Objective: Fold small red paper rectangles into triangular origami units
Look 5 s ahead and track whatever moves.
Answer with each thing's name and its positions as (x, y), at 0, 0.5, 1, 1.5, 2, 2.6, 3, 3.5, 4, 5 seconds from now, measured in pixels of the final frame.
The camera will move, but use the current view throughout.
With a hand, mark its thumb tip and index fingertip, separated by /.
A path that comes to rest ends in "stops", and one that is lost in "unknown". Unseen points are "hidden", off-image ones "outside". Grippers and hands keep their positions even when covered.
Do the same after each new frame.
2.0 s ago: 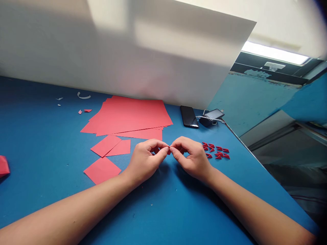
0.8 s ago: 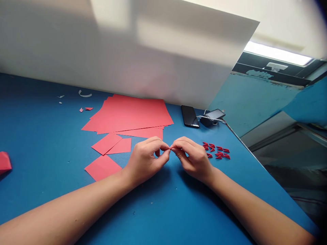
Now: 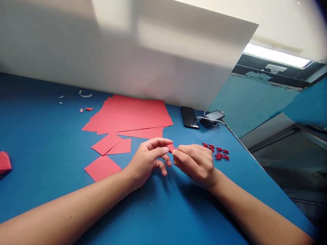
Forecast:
left hand: (171, 149)/(173, 143) (168, 151)/(171, 144) (168, 151)/(170, 146) (174, 149)/(172, 146) (171, 148)/(171, 149) (172, 148)/(171, 150) (171, 147)/(168, 154) (169, 145)/(165, 152) (168, 148)/(171, 142) (170, 146)/(168, 147)
right hand: (175, 159)/(170, 156) (174, 157)/(172, 154) (174, 159)/(170, 158) (179, 147)/(178, 150) (177, 148)/(177, 151) (175, 147)/(176, 151) (173, 148)/(174, 153) (177, 152)/(172, 147) (177, 146)/(173, 146) (172, 147)/(171, 151)

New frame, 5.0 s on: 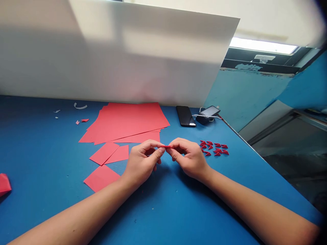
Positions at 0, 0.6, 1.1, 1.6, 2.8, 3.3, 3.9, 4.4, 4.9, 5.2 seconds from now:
small folded red paper: (166, 146) (164, 149) (164, 148) (162, 149) (170, 157) (172, 155) (175, 160) (174, 160) stops
left hand: (165, 149)/(164, 149) (163, 147)/(162, 153) (165, 147)/(163, 152) (164, 147)/(160, 153) (171, 156)/(169, 149) (172, 159)/(174, 150) (174, 163)/(172, 165) (172, 160)/(170, 166) (173, 162)/(173, 167) (171, 163)/(174, 164)
right hand: (167, 149)/(168, 153) (164, 153)/(166, 154) (163, 149)/(163, 152) (163, 151)/(163, 153) (167, 164)/(168, 152) (176, 158)/(173, 160) (179, 157)/(177, 154) (177, 158)/(178, 147) (172, 164)/(172, 158) (171, 165)/(170, 154)

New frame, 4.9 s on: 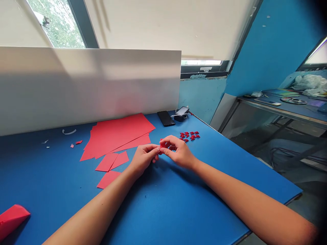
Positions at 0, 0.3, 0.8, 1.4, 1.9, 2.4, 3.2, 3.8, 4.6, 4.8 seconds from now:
left hand: (162, 148)/(163, 153) (160, 149)/(163, 150) (160, 147)/(162, 149) (160, 146)/(161, 150) (161, 147)/(161, 146) (161, 146)/(160, 148) (162, 146)/(162, 147) (161, 147)/(161, 149) (160, 146)/(159, 148) (159, 145)/(159, 147)

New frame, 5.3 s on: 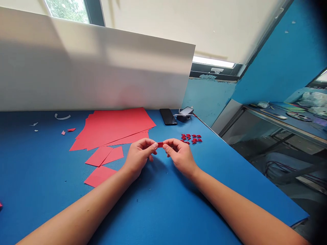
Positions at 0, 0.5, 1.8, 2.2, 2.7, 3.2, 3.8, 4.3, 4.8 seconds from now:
small folded red paper: (160, 145) (160, 146) (160, 150) (159, 150) (159, 146) (160, 145) (161, 160) (161, 168) (160, 170)
left hand: (159, 144)/(157, 148) (160, 145)/(158, 149) (162, 147)/(160, 150) (159, 146)/(159, 151) (161, 147)/(163, 143) (161, 146)/(161, 144) (166, 160)/(163, 158) (160, 167)/(160, 172) (157, 167)/(158, 172)
right hand: (163, 145)/(162, 146) (160, 147)/(162, 150) (161, 146)/(161, 149) (160, 148)/(159, 148) (163, 146)/(163, 144) (161, 147)/(159, 142) (161, 158)/(164, 156) (161, 166)/(165, 163) (164, 168)/(163, 171)

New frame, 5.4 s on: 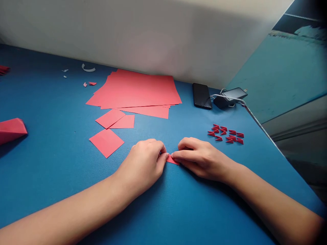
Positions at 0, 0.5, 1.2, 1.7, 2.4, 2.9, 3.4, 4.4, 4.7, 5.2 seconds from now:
left hand: (165, 153)/(165, 159) (164, 156)/(165, 160) (168, 164)/(170, 167) (165, 163)/(167, 166) (164, 164)/(164, 164) (165, 164)/(167, 164) (163, 163)/(166, 163) (163, 168)/(165, 170) (164, 168)/(169, 168) (162, 166)/(168, 163)

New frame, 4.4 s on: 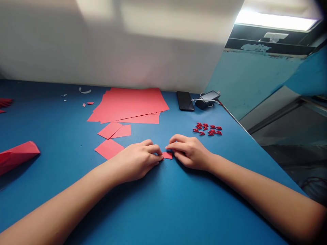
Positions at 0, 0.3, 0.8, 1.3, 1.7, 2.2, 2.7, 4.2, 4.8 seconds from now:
left hand: (158, 162)/(161, 165) (159, 161)/(163, 162) (157, 161)/(162, 158) (158, 160)/(153, 162) (160, 157)/(159, 158) (160, 157)/(162, 155) (159, 154)/(160, 160) (161, 159)/(156, 161) (162, 160)/(160, 161)
right hand: (174, 153)/(166, 151) (172, 156)/(164, 156) (173, 156)/(164, 157) (171, 158)/(164, 156) (168, 154)/(170, 154) (167, 155)/(171, 155) (166, 152)/(164, 156) (169, 156)/(168, 159) (169, 158)/(164, 157)

